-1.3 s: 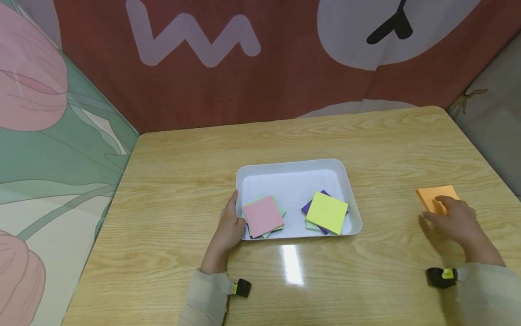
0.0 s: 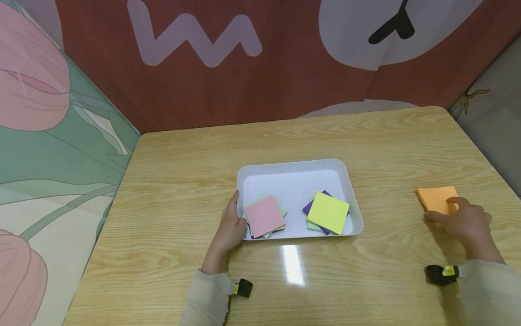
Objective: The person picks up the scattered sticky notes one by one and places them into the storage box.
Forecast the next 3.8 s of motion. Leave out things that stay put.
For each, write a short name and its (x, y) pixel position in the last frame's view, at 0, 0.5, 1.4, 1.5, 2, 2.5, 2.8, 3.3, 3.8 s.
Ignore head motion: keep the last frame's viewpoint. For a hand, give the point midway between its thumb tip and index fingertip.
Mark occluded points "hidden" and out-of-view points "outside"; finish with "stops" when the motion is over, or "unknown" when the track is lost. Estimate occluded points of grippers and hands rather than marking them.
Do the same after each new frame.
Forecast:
orange sticky note pad: (440, 200) (425, 190) (372, 186) (368, 186) (340, 196) (334, 201) (329, 205) (324, 209) (324, 209)
right hand: (444, 206) (428, 196) (376, 194) (372, 196) (346, 208) (341, 212) (337, 217) (331, 219) (331, 219)

